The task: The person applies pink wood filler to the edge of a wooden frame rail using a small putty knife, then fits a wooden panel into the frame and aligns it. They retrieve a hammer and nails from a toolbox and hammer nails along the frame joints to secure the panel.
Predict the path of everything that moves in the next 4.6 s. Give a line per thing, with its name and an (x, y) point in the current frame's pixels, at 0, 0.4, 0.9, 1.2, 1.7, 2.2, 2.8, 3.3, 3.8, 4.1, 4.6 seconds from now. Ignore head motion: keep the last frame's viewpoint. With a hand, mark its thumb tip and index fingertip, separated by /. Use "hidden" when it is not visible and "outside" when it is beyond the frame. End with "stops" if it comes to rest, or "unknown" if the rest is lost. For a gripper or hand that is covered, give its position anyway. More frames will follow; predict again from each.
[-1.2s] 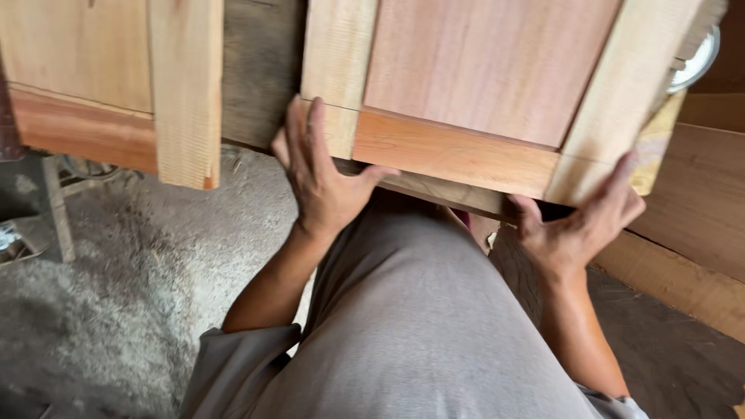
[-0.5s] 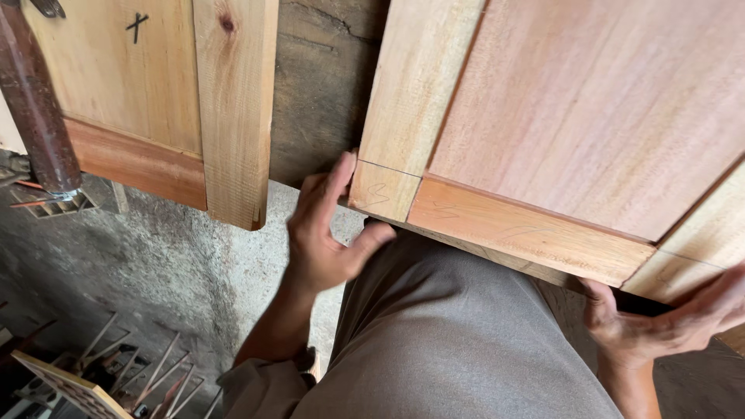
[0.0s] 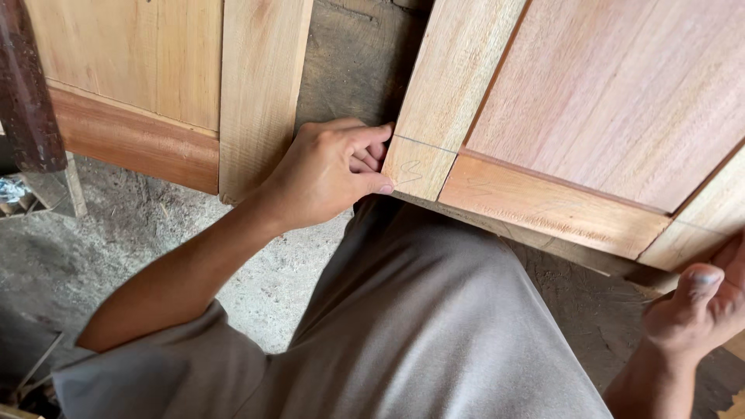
wooden frame with pink panel: (605, 111) (606, 119) (611, 74) (624, 95) stops
claw hammer with wooden handle: (21, 70) (21, 70) (21, 70) (21, 70) (21, 70) outside (612, 295) (586, 264) (568, 258) (561, 257) (531, 240)
small metal nail: outside outside outside outside (94, 5) (45, 27) (394, 226) (448, 165) (450, 171) (451, 172) hidden
left hand: (391, 180)/(395, 125) (396, 184)/(401, 126) (391, 150)/(389, 126) unknown
right hand: (670, 279)/outside (680, 267)/outside (676, 246)/(723, 224) unknown

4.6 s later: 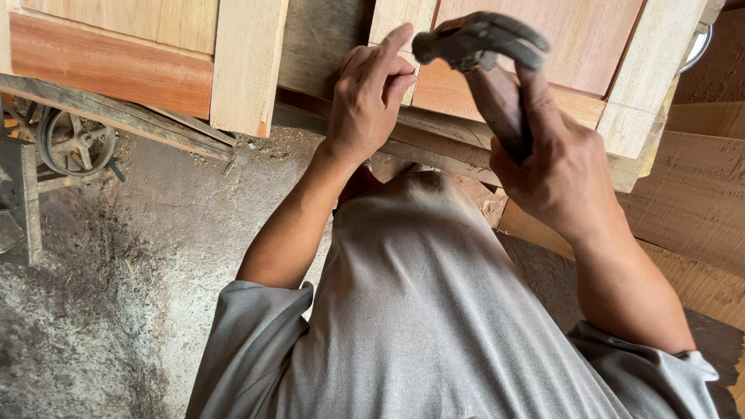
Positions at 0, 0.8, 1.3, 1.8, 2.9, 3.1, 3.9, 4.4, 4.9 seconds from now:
wooden frame with pink panel: (565, 41) (565, 41) (565, 41) (543, 43) (525, 52) (532, 44) outside outside outside
claw hammer with wooden handle: (491, 87) (472, 91) (630, 105) (677, 139) (652, 187) (671, 200) (574, 77) (540, 95) (536, 116)
left hand: (415, 72)/(407, 27) (416, 77)/(405, 30) (413, 96)/(377, 39) (455, 122)/(375, 47) (456, 126)/(374, 62) (457, 123)/(374, 64) (459, 103)/(350, 53) (464, 95)/(357, 62) (456, 106)/(355, 70)
right hand: (505, 138)/(533, 58) (507, 140)/(529, 48) (594, 160)/(630, 117) (633, 179)/(661, 155) (624, 229)/(638, 199) (635, 222)/(652, 189) (581, 131)/(597, 89) (563, 140)/(571, 94) (549, 164)/(558, 107)

